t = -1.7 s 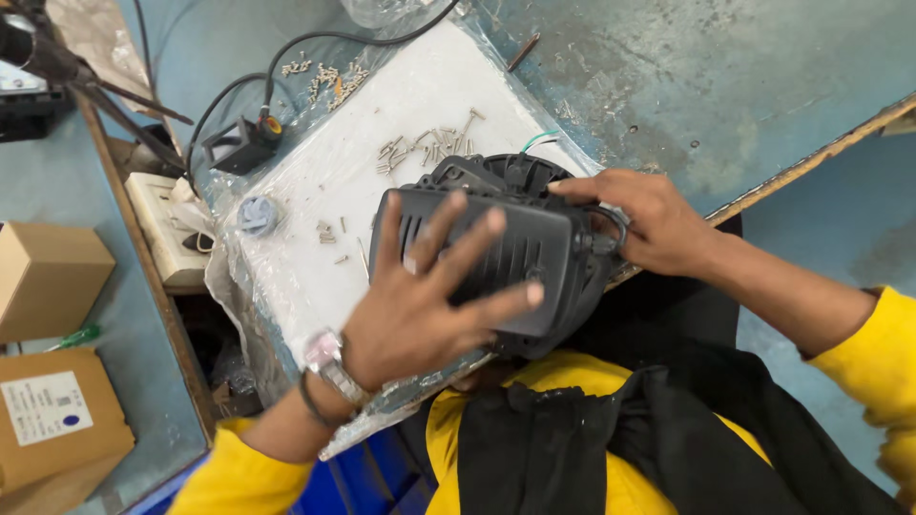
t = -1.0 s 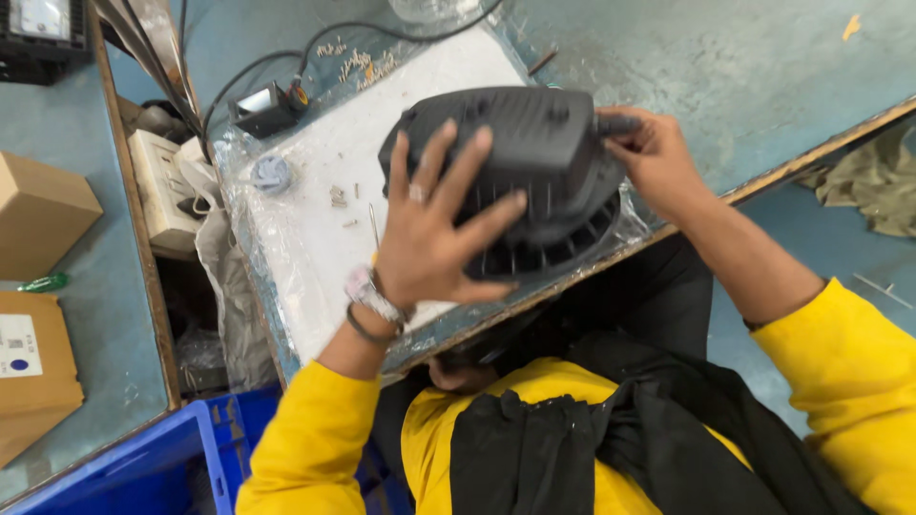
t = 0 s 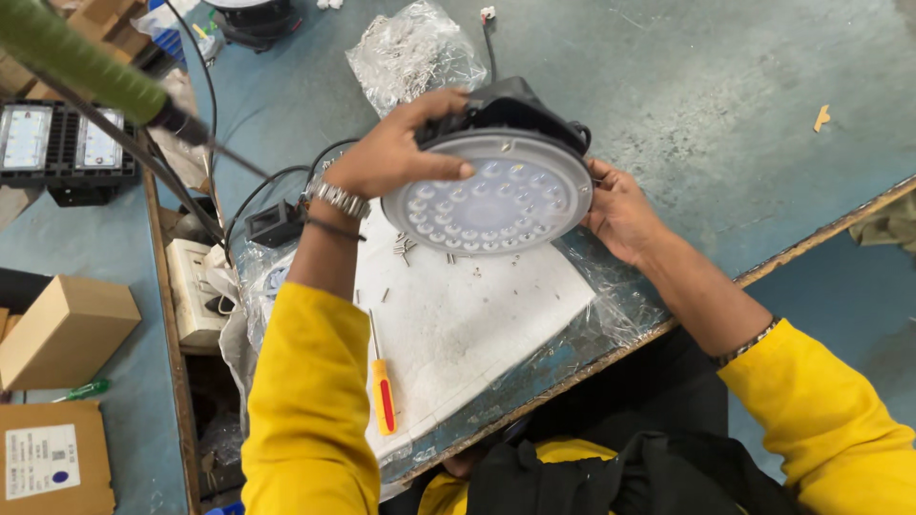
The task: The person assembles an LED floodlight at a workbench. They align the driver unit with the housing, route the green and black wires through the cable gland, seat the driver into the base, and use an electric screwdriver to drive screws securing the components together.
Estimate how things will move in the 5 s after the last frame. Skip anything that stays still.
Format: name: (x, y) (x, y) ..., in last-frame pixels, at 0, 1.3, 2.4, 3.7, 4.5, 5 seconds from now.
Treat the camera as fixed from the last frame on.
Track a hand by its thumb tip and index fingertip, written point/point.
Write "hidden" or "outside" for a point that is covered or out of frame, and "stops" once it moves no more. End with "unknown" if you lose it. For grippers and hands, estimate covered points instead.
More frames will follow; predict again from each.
black ribbed driver cover: (494, 103) (484, 333) (500, 345) (506, 336) stops
round black LED floodlight housing: (488, 186) (532, 327) (537, 320) (539, 299) (557, 311) (558, 306)
short black floodlight cable: hidden (611, 281) (644, 305) (650, 298) (649, 373) (650, 375)
left hand: (474, 178)/(484, 114) (548, 432)/(534, 407) (553, 484)/(533, 430) (566, 427)/(586, 302) (496, 444)/(602, 380) (517, 428)/(604, 388)
right hand: (557, 175)/(548, 149) (599, 274)/(595, 268) (613, 310)/(608, 295) (613, 291)/(616, 280) (626, 346)/(605, 319) (630, 357)/(605, 321)

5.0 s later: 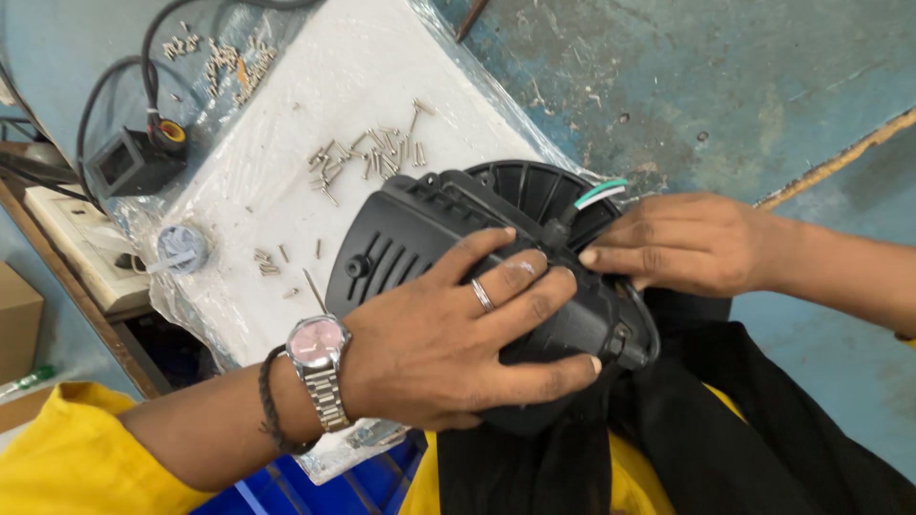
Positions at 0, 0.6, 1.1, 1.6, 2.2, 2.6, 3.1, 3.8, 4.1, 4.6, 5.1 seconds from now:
black ribbed driver cover: (469, 300) (477, 288) (475, 282) (445, 150) (472, 132) (452, 149) (378, 179) (396, 152) (398, 150) (408, 161) (411, 156)
round black LED floodlight housing: (532, 272) (533, 278) (518, 292) stops
short black floodlight cable: (647, 318) (654, 299) (652, 272) (635, 181) (642, 179) (650, 178) (652, 157) (666, 152) (680, 152) (685, 167) (648, 174)
left hand: (493, 399)/(597, 373) (504, 384)/(595, 334) (505, 376)/(604, 318) (555, 94)/(579, 88) (596, 57)/(575, 88) (580, 82)/(565, 98) (543, 191)/(643, 58) (528, 122)/(527, 99) (533, 125)/(533, 103) (523, 173)/(520, 119) (560, 188)/(541, 135)
right hand: (622, 290)/(591, 253) (651, 338)/(657, 284) (618, 318)/(639, 285) (631, 134)/(606, 128) (649, 125)/(622, 124) (655, 133)/(646, 141) (656, 135)/(659, 152) (667, 148)/(668, 154) (667, 145)/(661, 141) (617, 167)/(628, 122) (612, 152)/(625, 125)

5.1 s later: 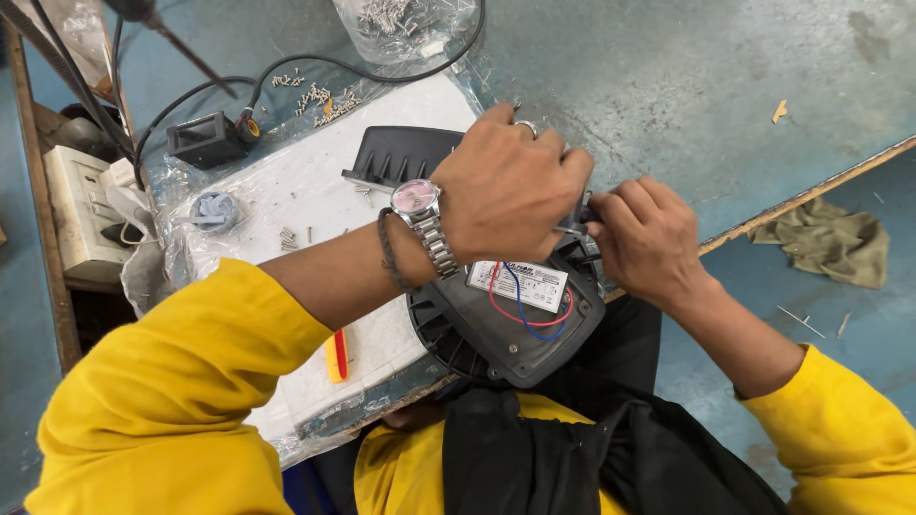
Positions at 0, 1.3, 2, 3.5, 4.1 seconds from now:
black ribbed driver cover: (461, 175) (463, 180) (458, 182) (458, 180) (460, 256)
short black floodlight cable: (604, 236) (618, 256) (619, 248) (622, 247) (623, 272)
left hand: (552, 220)/(549, 178) (564, 212)/(554, 189) (561, 202)/(551, 181) (550, 206)/(548, 182) (489, 320)/(564, 267)
right hand: (583, 218)/(593, 202) (590, 190)/(590, 228) (613, 210)/(600, 224) (618, 219)/(610, 228) (602, 279)/(596, 265)

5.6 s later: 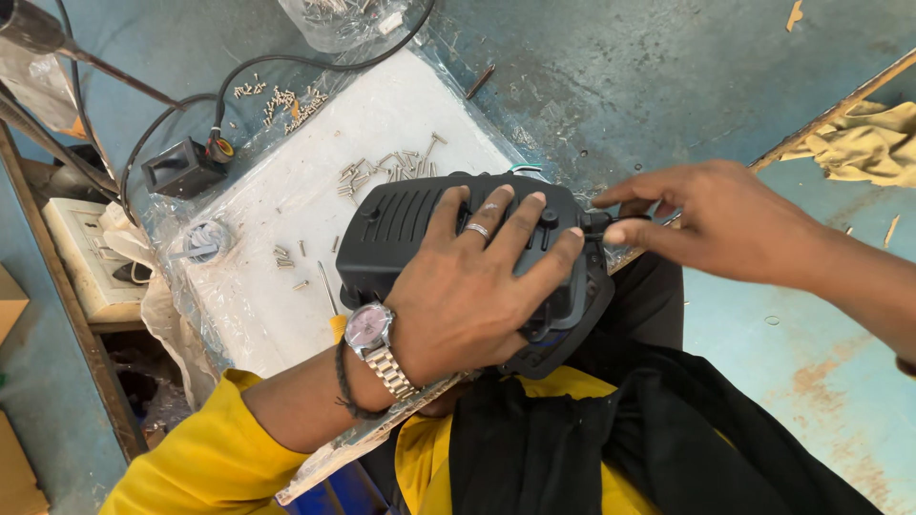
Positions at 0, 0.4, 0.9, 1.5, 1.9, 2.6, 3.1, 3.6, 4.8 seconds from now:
black ribbed driver cover: (461, 250) (462, 251) (465, 252) (470, 258) (524, 186) (499, 164) (490, 186) (484, 191) (485, 211)
short black floodlight cable: (641, 223) (635, 223) (634, 219) (638, 233) (654, 233) (629, 198) (633, 211) (637, 187) (635, 198)
left hand: (517, 319)/(573, 228) (510, 322)/(569, 245) (532, 292)/(568, 256) (512, 349)/(590, 256) (586, 236)/(607, 158) (569, 204)/(602, 135) (544, 233)/(595, 149) (545, 242)/(594, 145) (554, 273)/(598, 160)
right hand: (615, 242)/(602, 202) (618, 231)/(614, 217) (625, 234)/(618, 224) (628, 239)/(625, 233) (642, 154)/(622, 164) (633, 138)/(614, 134) (653, 142)/(637, 179) (639, 149)/(622, 176) (625, 148)/(611, 174)

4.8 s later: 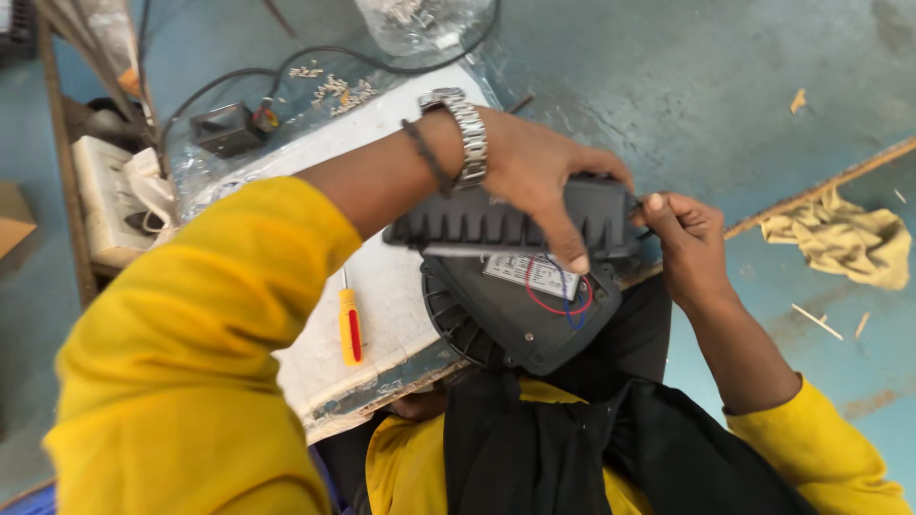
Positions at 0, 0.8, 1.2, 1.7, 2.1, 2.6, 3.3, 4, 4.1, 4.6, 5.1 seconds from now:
black ribbed driver cover: (512, 215) (519, 289) (493, 263) (480, 261) (478, 257) (482, 246) (479, 166) (472, 155) (473, 158) stops
short black floodlight cable: (647, 229) (647, 340) (606, 252) (606, 252) (594, 241) (598, 239) (592, 173) (596, 159) (597, 164) (586, 178) (596, 169)
left hand: (571, 277)/(619, 190) (552, 351)/(608, 345) (493, 355)/(577, 271) (484, 352)/(570, 282) (485, 348)/(571, 274) (499, 332)/(583, 257) (531, 116)/(543, 73) (526, 139)/(539, 61) (526, 140)/(542, 64) (523, 143)/(539, 68) (528, 152)/(544, 71)
right hand: (643, 185)/(627, 207) (649, 278)/(613, 284) (642, 167)/(592, 182) (583, 176)/(566, 201) (580, 242)/(579, 210) (586, 224)/(584, 196) (583, 127)/(573, 113) (566, 148)/(558, 140) (569, 157)/(568, 144) (567, 158)/(573, 129) (577, 155)/(571, 119)

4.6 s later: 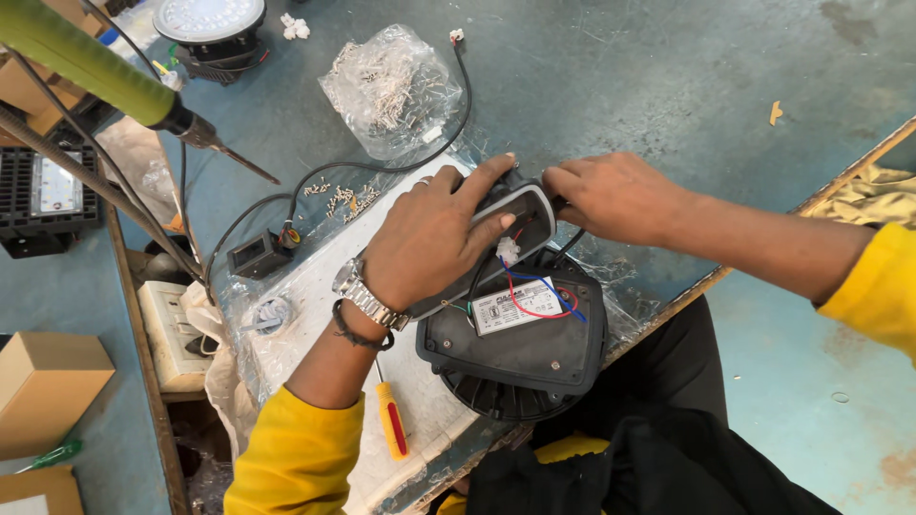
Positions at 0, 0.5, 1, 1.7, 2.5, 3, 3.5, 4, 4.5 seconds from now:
short black floodlight cable: (580, 232) (586, 223) (597, 215) (596, 223) (596, 223) (596, 215) (585, 236) (594, 231) (599, 226)
left hand: (509, 221)/(508, 154) (514, 227)/(512, 156) (513, 225)/(516, 155) (523, 230)/(524, 159) (529, 229)/(528, 158) (530, 232)/(526, 160) (531, 234)/(530, 163) stops
right hand: (558, 216)/(558, 189) (565, 214)/(552, 181) (582, 183)/(585, 194) (576, 190)/(572, 194) (573, 191)/(565, 189) (572, 209)/(557, 184) (561, 200)/(558, 188) (572, 207)/(565, 185) (553, 195)/(540, 205)

